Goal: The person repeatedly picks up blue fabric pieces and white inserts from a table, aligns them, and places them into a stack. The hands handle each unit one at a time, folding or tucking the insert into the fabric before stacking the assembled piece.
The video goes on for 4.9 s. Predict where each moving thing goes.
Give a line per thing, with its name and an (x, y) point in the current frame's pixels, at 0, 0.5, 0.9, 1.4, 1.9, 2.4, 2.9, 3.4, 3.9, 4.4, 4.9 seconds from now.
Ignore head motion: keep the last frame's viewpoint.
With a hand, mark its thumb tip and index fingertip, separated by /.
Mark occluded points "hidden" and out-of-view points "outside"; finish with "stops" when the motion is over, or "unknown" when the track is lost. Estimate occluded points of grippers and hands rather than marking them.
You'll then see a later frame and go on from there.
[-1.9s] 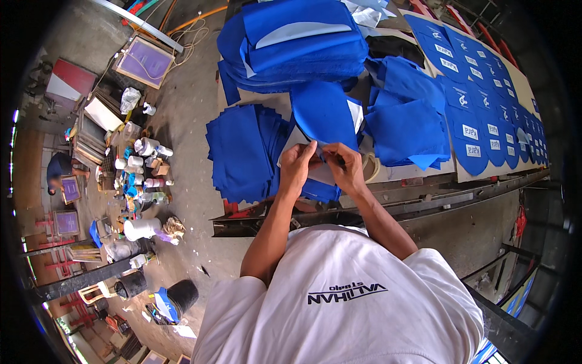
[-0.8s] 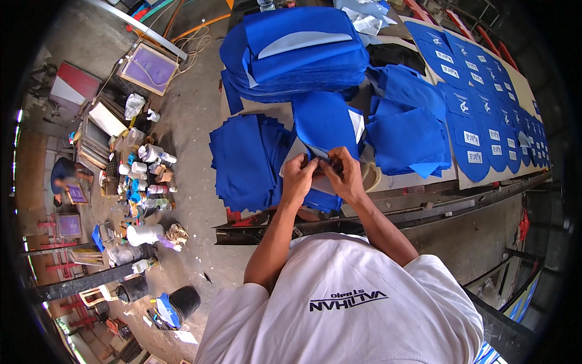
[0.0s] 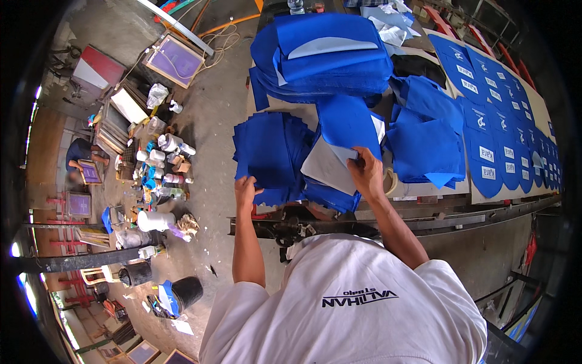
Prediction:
bunch of blue fabric pieces with grey backing: (348, 126) (349, 124) (350, 123) (373, 115) (353, 123) (352, 126) (356, 120) (375, 118) (354, 125) stops
left hand: (251, 176)/(251, 178) (344, 154)/(342, 162) (356, 150)/(348, 156) (379, 144)/(373, 138) (360, 148)/(357, 155) (343, 154)/(342, 163) (361, 150)/(355, 152) (377, 142)/(373, 139) (346, 155)/(348, 158) (342, 153)/(341, 161) (340, 158)/(343, 161)
right hand: (350, 161)/(355, 150) (350, 159)/(354, 157) (358, 158)/(356, 155) (393, 138)/(392, 131) (369, 157)/(366, 154) (354, 159)/(357, 168) (380, 157)/(375, 153) (403, 142)/(404, 131) (362, 160)/(360, 159) (345, 168)/(346, 165) (350, 168)/(350, 166)

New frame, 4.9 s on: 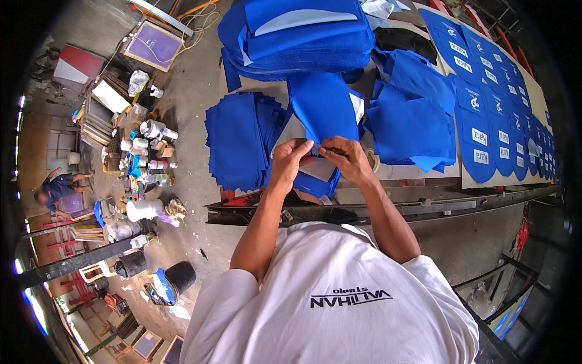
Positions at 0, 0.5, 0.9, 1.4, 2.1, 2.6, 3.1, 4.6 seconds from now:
blue fabric piece: hidden hidden hidden (243, 136) (233, 143) (233, 143) (233, 143) hidden
left hand: (310, 141)/(315, 144) (312, 143)/(313, 152) (306, 142)/(304, 153) (233, 164)/(231, 171) (311, 138)/(308, 144) (313, 131)/(312, 142) (315, 134)/(314, 142) (230, 165)/(232, 168)
right hand: (322, 152)/(323, 149) (318, 156)/(324, 150) (318, 145)/(324, 140) (325, 143)/(334, 141) (322, 147)/(328, 144) (324, 148)/(324, 143) (322, 148)/(326, 146) (324, 140)/(334, 142)

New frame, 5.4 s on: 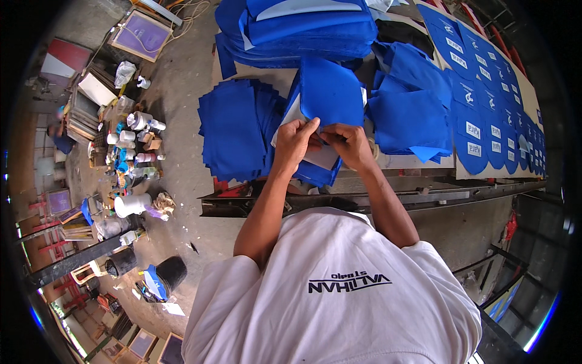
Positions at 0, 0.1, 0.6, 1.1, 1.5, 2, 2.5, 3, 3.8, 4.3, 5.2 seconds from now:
left hand: (317, 119)/(316, 132) (316, 119)/(316, 132) (319, 121)/(318, 132) (325, 122)/(320, 131) (311, 129)/(312, 137) (227, 154)/(228, 164) (224, 162)/(221, 167) (310, 124)/(310, 136) (308, 121)/(311, 133) (309, 122)/(311, 133) (309, 131)/(311, 136)

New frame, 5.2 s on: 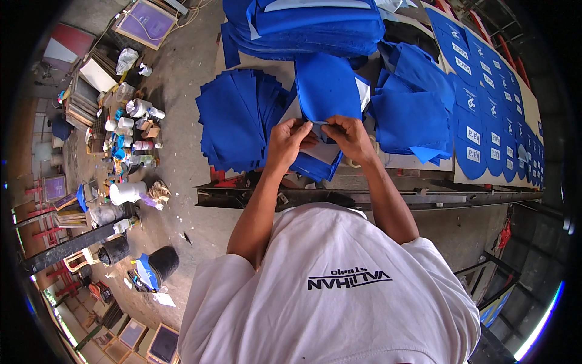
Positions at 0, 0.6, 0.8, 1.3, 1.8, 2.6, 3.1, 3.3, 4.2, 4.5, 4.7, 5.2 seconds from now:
bunch of blue fabric pieces with grey backing: (327, 88) (327, 85) (327, 85) (327, 85) (327, 85) (329, 87) (338, 85) (339, 85) (332, 85) (324, 87) stops
left hand: (310, 120)/(312, 126) (309, 117)/(311, 124) (308, 121)/(311, 124) (303, 122)/(309, 126) (303, 121)/(310, 125) (307, 121)/(306, 127) (224, 144)/(223, 148) (221, 143)/(222, 148) (283, 127)/(280, 133) (310, 114)/(309, 129) (307, 115)/(308, 130) (306, 121)/(304, 134)
right hand: (324, 128)/(326, 126) (325, 124)/(326, 123) (326, 124)/(327, 122) (326, 126)/(328, 122) (320, 132)/(324, 123) (318, 129)/(323, 122) (323, 119)/(333, 116) (325, 118)/(334, 115) (318, 127)/(323, 124) (316, 132)/(326, 129) (319, 125)/(327, 129) (319, 127)/(325, 121)

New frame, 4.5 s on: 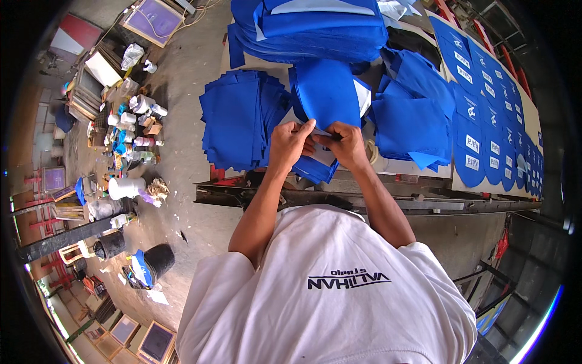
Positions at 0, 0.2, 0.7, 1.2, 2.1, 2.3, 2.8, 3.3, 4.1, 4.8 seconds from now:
blue fabric piece: hidden hidden hidden (246, 114) (233, 121) (233, 121) (233, 121) (233, 121) hidden hidden
blue fabric piece: hidden hidden hidden hidden hidden hidden hidden hidden (272, 103) (235, 123)
left hand: (313, 121)/(310, 135) (309, 121)/(310, 136) (308, 127)/(305, 140) (224, 135)/(225, 141) (230, 131)/(226, 131) (299, 123)/(300, 135) (309, 119)/(313, 130) (308, 123)/(314, 129) (243, 112)/(244, 123) (214, 139)/(212, 140)
right hand: (317, 138)/(327, 136) (320, 132)/(328, 136) (320, 134)/(327, 128) (339, 122)/(345, 125) (331, 125)/(341, 129) (320, 128)/(329, 130) (315, 143)/(320, 129) (320, 139)/(323, 132) (331, 123)/(336, 122) (327, 130)/(332, 136)

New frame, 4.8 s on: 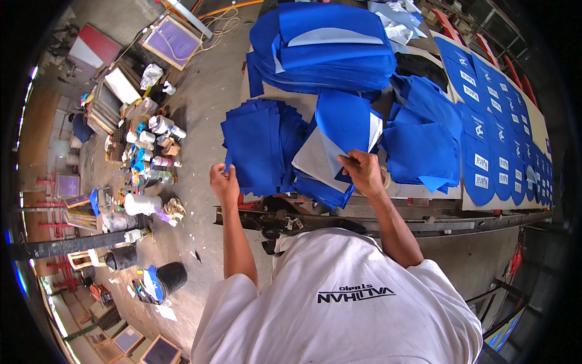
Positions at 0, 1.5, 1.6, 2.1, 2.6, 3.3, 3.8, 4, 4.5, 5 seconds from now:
bunch of blue fabric pieces with grey backing: (344, 123) (331, 128) (318, 125) (261, 161) (260, 148) stops
white insert sheet: (323, 157) (323, 157) (323, 157) (323, 157) (323, 157) (349, 143) (358, 142) (349, 153) (357, 141) (361, 142)
left hand: (233, 165)/(231, 166) (232, 163)/(223, 166) (235, 156)/(241, 154) (254, 156)/(252, 151) (263, 168)/(246, 151) (327, 162)/(315, 140) (324, 163)/(306, 138) (320, 163)/(294, 135) (316, 162)/(293, 134) (339, 166)/(321, 144)
right hand: (340, 158)/(346, 163) (349, 136)/(344, 139) (320, 134)/(314, 133) (274, 199)/(281, 193) (349, 178)/(355, 176) (349, 133)/(359, 103) (350, 130)/(353, 106) (331, 158)/(325, 133) (431, 145)/(443, 136) (418, 139)/(426, 122)

